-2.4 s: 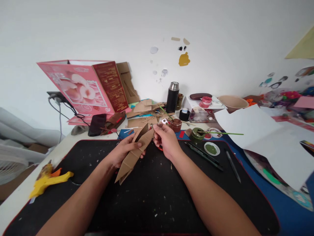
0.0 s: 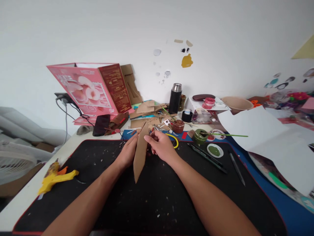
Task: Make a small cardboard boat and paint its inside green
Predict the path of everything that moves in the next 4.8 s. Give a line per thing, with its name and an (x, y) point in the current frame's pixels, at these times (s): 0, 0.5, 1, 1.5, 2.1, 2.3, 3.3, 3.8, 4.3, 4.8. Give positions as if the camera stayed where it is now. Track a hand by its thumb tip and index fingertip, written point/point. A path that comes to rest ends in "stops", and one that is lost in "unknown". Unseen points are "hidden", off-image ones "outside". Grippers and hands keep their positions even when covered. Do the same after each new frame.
small brown cardboard boat: (141, 151) (142, 151) (143, 149) (146, 149) (147, 148) (148, 148) (146, 147) stops
left hand: (143, 134)/(147, 134) (142, 133)/(147, 134) (141, 132)/(143, 132) (143, 134)/(146, 134) (148, 141)/(148, 131) (147, 141)/(147, 130) (145, 141)/(143, 128) (145, 141)/(145, 128) (144, 140)/(145, 127) (146, 142)/(143, 126)

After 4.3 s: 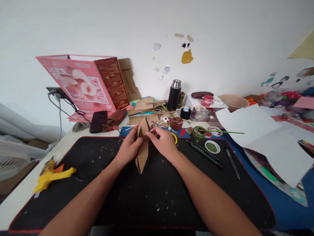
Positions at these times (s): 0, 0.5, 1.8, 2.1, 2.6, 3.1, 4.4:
small brown cardboard boat: (143, 145) (144, 145) (153, 139) (152, 140) (152, 140) (153, 133) (151, 133)
left hand: (143, 137)/(144, 124) (145, 139)/(142, 123) (154, 144)/(157, 135) (153, 145)/(157, 139) (154, 147)/(155, 140) (150, 145)/(149, 132) (148, 144)/(152, 132)
right hand: (146, 132)/(148, 135) (147, 134)/(151, 137) (159, 121)/(159, 126) (158, 122)/(158, 127) (158, 122)/(157, 126) (159, 119)/(162, 127) (157, 124)/(160, 127)

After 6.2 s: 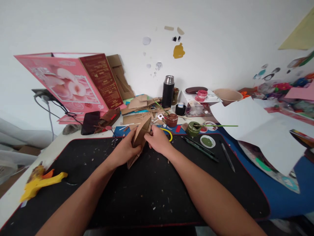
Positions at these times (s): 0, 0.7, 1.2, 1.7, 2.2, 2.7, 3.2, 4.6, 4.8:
small brown cardboard boat: (140, 138) (139, 140) (142, 135) (143, 134) (144, 126) (142, 123) (135, 125) stops
left hand: (141, 147)/(142, 127) (142, 148)/(145, 129) (140, 151)/(145, 127) (142, 149)/(144, 126) (136, 139)/(137, 125) (130, 128)/(130, 123) (129, 128)/(129, 127) (111, 117)/(120, 124) (110, 118)/(121, 123)
right hand: (145, 135)/(147, 134) (144, 131)/(147, 131) (148, 129)/(150, 127) (148, 127)/(151, 126) (152, 124)/(157, 124) (149, 126)/(154, 132) (144, 125)/(150, 135) (148, 118)/(148, 120) (149, 117)/(149, 121)

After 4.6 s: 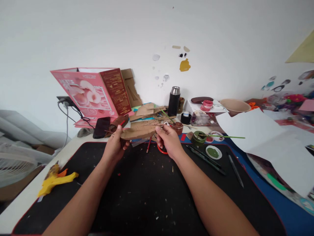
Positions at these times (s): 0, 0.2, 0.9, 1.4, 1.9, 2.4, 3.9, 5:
left hand: (122, 123)/(128, 129) (121, 125)/(130, 129) (127, 130)/(129, 126) (135, 137)/(130, 125) (137, 137)/(133, 126) (135, 135)/(132, 130) (135, 134)/(133, 127) (126, 128)/(130, 125)
right hand: (155, 125)/(155, 128) (156, 125)/(155, 128) (159, 123)/(161, 128) (157, 125)/(162, 127) (151, 129)/(157, 134) (146, 135)/(151, 138) (153, 126)/(154, 137) (169, 117)/(171, 116)

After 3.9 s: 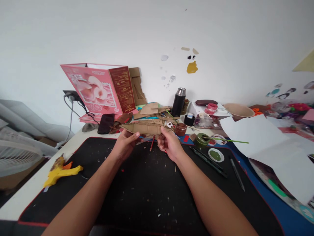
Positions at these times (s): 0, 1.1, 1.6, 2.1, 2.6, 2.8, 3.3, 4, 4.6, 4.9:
small brown cardboard boat: (144, 128) (142, 130) (144, 133) (145, 136) (141, 148) (140, 147) (141, 149) stops
left hand: (141, 132)/(139, 125) (132, 126)/(136, 123) (134, 129)/(138, 129) (135, 128)/(139, 129) (137, 132)/(141, 130) (135, 132)/(139, 129) (136, 136)/(141, 133) (137, 139)/(142, 134) (138, 140)/(143, 133) (139, 143)/(144, 133)
right hand: (159, 126)/(159, 137) (174, 118)/(176, 117) (173, 119)/(176, 121) (171, 114)/(173, 118) (143, 149)/(143, 150) (142, 150)/(144, 152) (145, 152)/(146, 155) (145, 153)/(148, 156) stops

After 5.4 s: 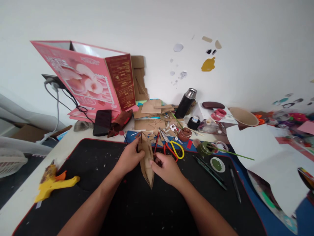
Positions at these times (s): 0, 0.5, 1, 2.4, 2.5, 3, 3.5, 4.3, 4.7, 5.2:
small brown cardboard boat: (146, 160) (146, 161) (153, 158) (144, 144) (144, 143) (146, 142) (148, 140) (145, 139) (143, 141) (141, 143)
left hand: (142, 152)/(146, 143) (141, 144)/(142, 147) (146, 141)/(151, 140) (133, 138)/(134, 129) (133, 137)/(134, 129) (134, 137)/(135, 130) (140, 144)/(139, 132) (143, 142)/(139, 127) (143, 143)/(137, 127) (142, 145)/(137, 131)
right hand: (150, 162)/(153, 165) (150, 162)/(154, 167) (153, 157)/(155, 164) (154, 156)/(151, 151) (157, 153)/(154, 153) (164, 148)/(162, 158) (169, 144)/(167, 149) (164, 147)/(159, 139) (163, 147)/(158, 142) (158, 150)/(155, 144)

